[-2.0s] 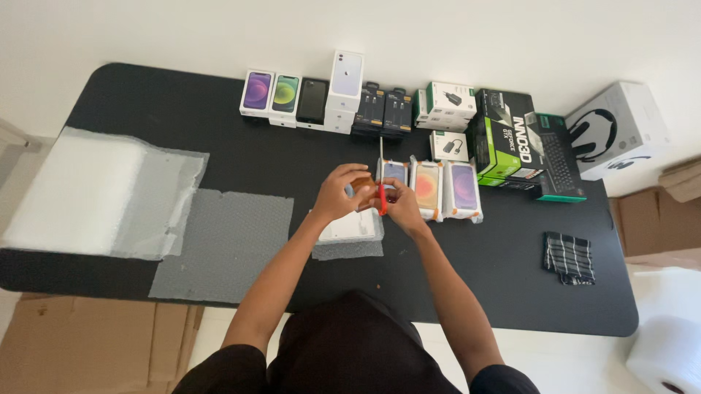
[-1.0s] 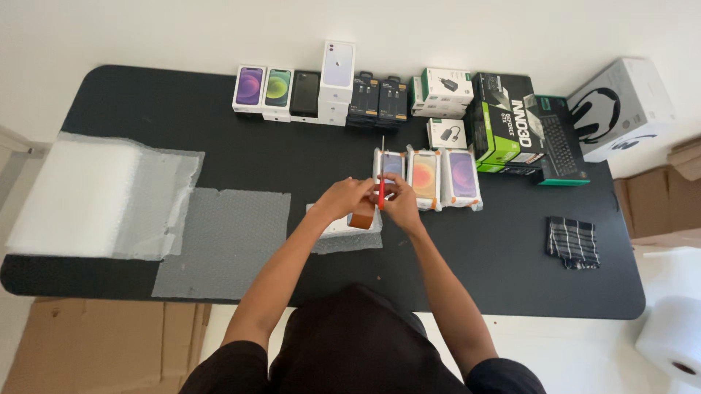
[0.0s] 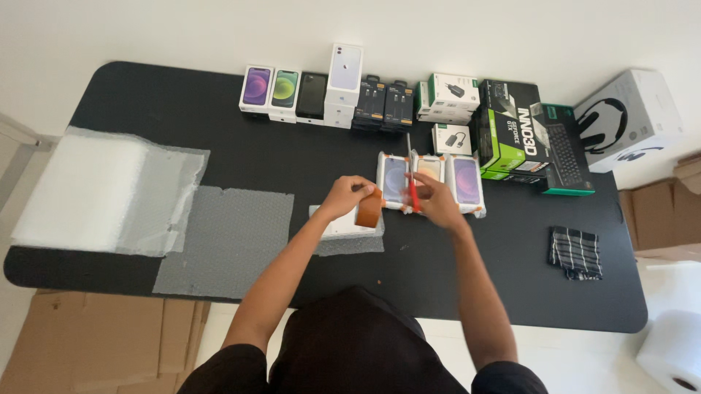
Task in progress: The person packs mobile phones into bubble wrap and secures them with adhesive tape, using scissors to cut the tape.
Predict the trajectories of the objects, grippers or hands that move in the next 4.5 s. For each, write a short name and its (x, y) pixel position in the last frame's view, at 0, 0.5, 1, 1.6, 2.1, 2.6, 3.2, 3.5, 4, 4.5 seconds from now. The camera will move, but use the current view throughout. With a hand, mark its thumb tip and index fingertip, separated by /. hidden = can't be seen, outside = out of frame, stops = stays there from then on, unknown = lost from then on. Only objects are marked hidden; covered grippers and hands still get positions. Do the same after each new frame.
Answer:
red-handled scissors: (413, 183) (419, 206) (414, 206) (415, 207) (414, 251) (413, 263) (425, 261) stops
brown tape roll: (369, 210) (371, 204) (377, 209) (376, 216) (398, 236) (410, 243) (416, 242) stops
strip of orange tape: hidden hidden hidden hidden (405, 208) (424, 222) (410, 221) (399, 220) (347, 227) (344, 229)
left hand: (374, 186)/(376, 187) (380, 209)/(378, 186) (389, 217)/(388, 193) (386, 225)/(387, 191) (406, 248)/(407, 205) (420, 254)/(423, 220) (401, 237)/(411, 219) (390, 236)/(395, 215) (343, 260)/(345, 255) (344, 258)/(344, 257)
right hand: (402, 205)/(405, 173) (420, 229)/(411, 199) (414, 229)/(405, 202) (418, 227)/(409, 199) (412, 266)/(420, 248) (411, 268)/(421, 257) (411, 219)/(412, 215) (399, 222)/(400, 217) (360, 240)/(351, 223) (352, 243)/(348, 226)

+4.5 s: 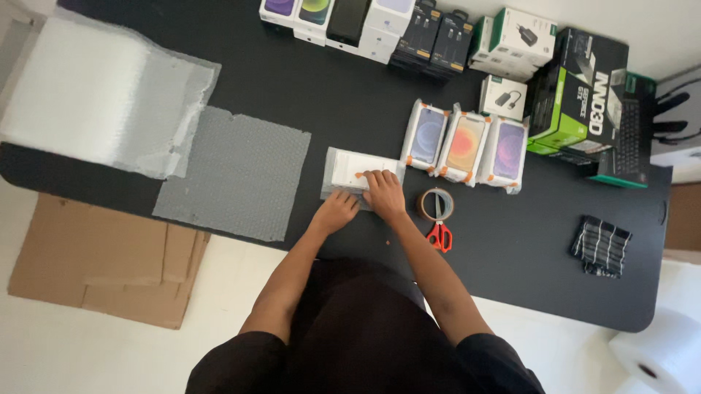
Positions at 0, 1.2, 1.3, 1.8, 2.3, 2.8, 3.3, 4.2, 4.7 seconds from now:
left hand: (354, 206)/(354, 204) (352, 206)/(352, 202) (352, 207)/(352, 203) (353, 205)/(352, 203) (355, 202)/(353, 200) (359, 195)/(356, 192) (361, 194)/(362, 192) (355, 184)/(358, 187) (349, 168)/(352, 166)
right hand: (366, 192)/(365, 173) (365, 192)/(366, 166) (365, 191)/(366, 166) (362, 191)/(364, 169) (358, 189)/(361, 170) (363, 195)/(370, 173) (371, 180)/(373, 179) (369, 218)/(369, 214) (368, 198)/(361, 184)

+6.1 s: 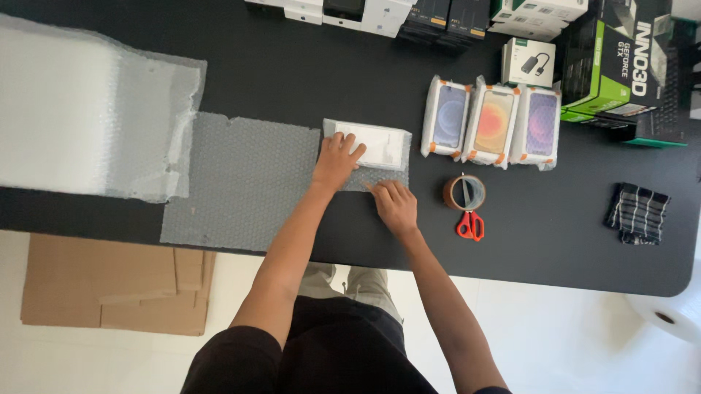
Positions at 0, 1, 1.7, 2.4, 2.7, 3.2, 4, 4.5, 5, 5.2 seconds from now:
small bubble wrap sheet: (369, 171) (370, 170) (367, 170) (366, 160) (365, 159) (366, 159) (369, 146) (371, 140) stops
strip of orange tape: (366, 184) (362, 176) (364, 167) (369, 151) (368, 153) (370, 146) (388, 116) (376, 149) stops
left hand: (356, 165)/(360, 147) (358, 166)/(359, 151) (349, 179)/(353, 165) (355, 182)/(354, 165) (357, 171)/(354, 167) (361, 176)/(356, 169) (369, 154)/(363, 149) (364, 148)/(367, 146) stops
right hand: (370, 188)/(375, 191) (374, 191)/(369, 182) (371, 195)/(369, 168) (378, 172)/(373, 155) (374, 183)/(374, 158) (376, 170)/(375, 149) (380, 155)/(392, 123) (383, 148)/(380, 145) stops

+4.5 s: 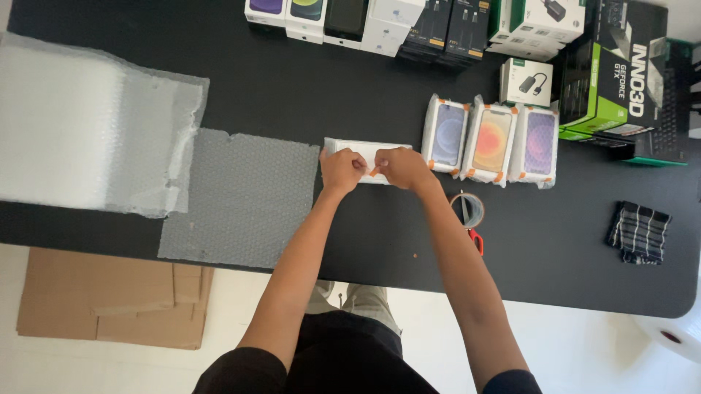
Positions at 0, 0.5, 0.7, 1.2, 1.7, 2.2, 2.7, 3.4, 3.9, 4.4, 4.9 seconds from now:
brown tape roll: (467, 210) (467, 210) (467, 210) (467, 210) (467, 210) (467, 210) (467, 210) (467, 210) (464, 213) (431, 188) (422, 181)
white phone box: (368, 161) (366, 160) (366, 160) (364, 159) (367, 158) (367, 158) (363, 158) (375, 175) (367, 175) stops
small bubble wrap sheet: (368, 164) (364, 163) (364, 164) (362, 162) (366, 161) (366, 161) (360, 159) (378, 180) (367, 182) stops
left hand: (363, 168)/(365, 167) (365, 166)/(368, 164) (366, 165)/(367, 163) (366, 165)/(368, 163) (366, 166)/(368, 164) (365, 166)/(367, 165) (365, 187)/(370, 178) (364, 192)/(375, 173) (416, 226)/(417, 219) (415, 177)/(416, 158) (394, 180)/(399, 154)
right hand: (381, 169)/(379, 167) (376, 165)/(381, 164) (378, 170)/(381, 169) (379, 167)/(375, 159) (380, 155)/(382, 152) (379, 156)/(381, 155) (374, 158)/(384, 134) (417, 196)/(419, 190) (445, 221)/(450, 214) (429, 203)/(439, 188) (402, 203)/(441, 141)

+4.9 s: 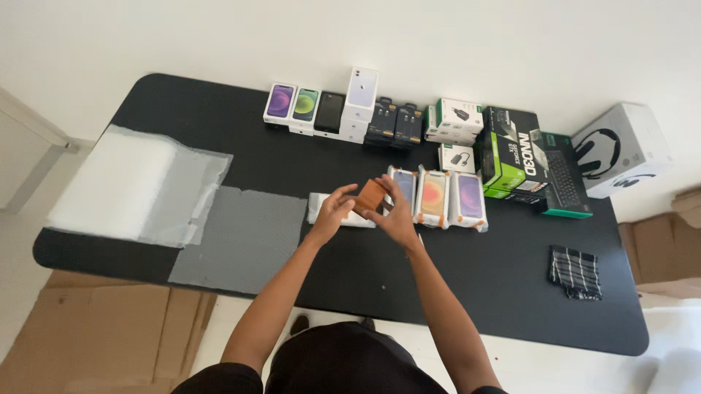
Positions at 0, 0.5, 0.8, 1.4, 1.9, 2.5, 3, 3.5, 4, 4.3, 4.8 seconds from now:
red-handled scissors: (421, 243) (421, 243) (421, 243) (421, 243) (421, 243) (421, 243) (421, 243) (421, 243) (419, 269) (413, 260) (422, 215)
brown tape roll: (370, 197) (356, 188) (355, 200) (377, 208) (403, 203) (399, 217) (389, 204) (392, 212) (421, 226) (409, 217) (366, 211)
left hand: (353, 201)/(358, 186) (348, 189)/(354, 184) (348, 186)/(354, 175) (378, 189)/(387, 178) (405, 192)/(403, 188) (405, 195)/(407, 185) (391, 184)/(392, 187) (396, 211)/(396, 196) (433, 234)/(427, 209) (420, 226)/(413, 202) (377, 223)/(370, 193)
right hand: (358, 214)/(382, 175) (358, 193)/(362, 174) (365, 189)/(356, 177) (390, 199)/(391, 196) (410, 190)/(410, 185) (403, 200)/(404, 195) (394, 194)/(395, 185) (424, 207)/(418, 211) (421, 275)/(428, 272) (419, 273)/(426, 267) (430, 234)/(427, 215)

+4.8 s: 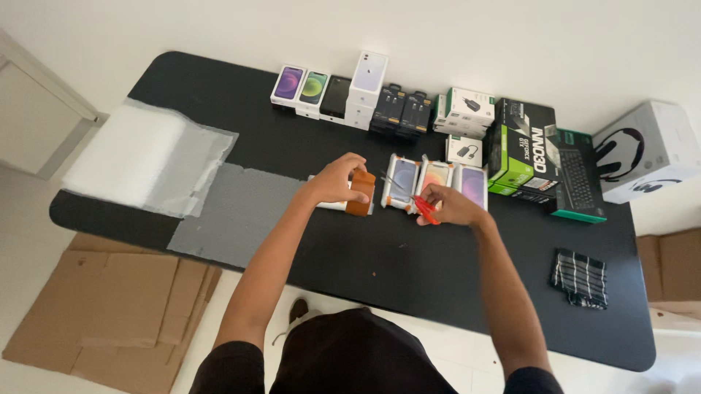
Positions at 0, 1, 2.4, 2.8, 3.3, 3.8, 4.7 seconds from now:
red-handled scissors: (417, 201) (415, 194) (416, 260) (428, 259) stops
brown tape roll: (360, 194) (374, 193) (392, 246) (385, 252) stops
strip of orange tape: hidden hidden (414, 232) (394, 222) (355, 198) (324, 195) (321, 195)
left hand: (367, 204)/(364, 174) (375, 201)/(378, 171) (404, 249)/(412, 231) (384, 237)/(392, 220) (320, 207)/(323, 193) (322, 201)/(323, 199) (314, 194)/(317, 196)
right hand: (423, 220)/(422, 202) (425, 206)/(419, 194) (422, 252)/(428, 249) (400, 225)/(399, 222) (360, 195)/(362, 194) (329, 191)/(330, 190) (325, 191)/(324, 191)

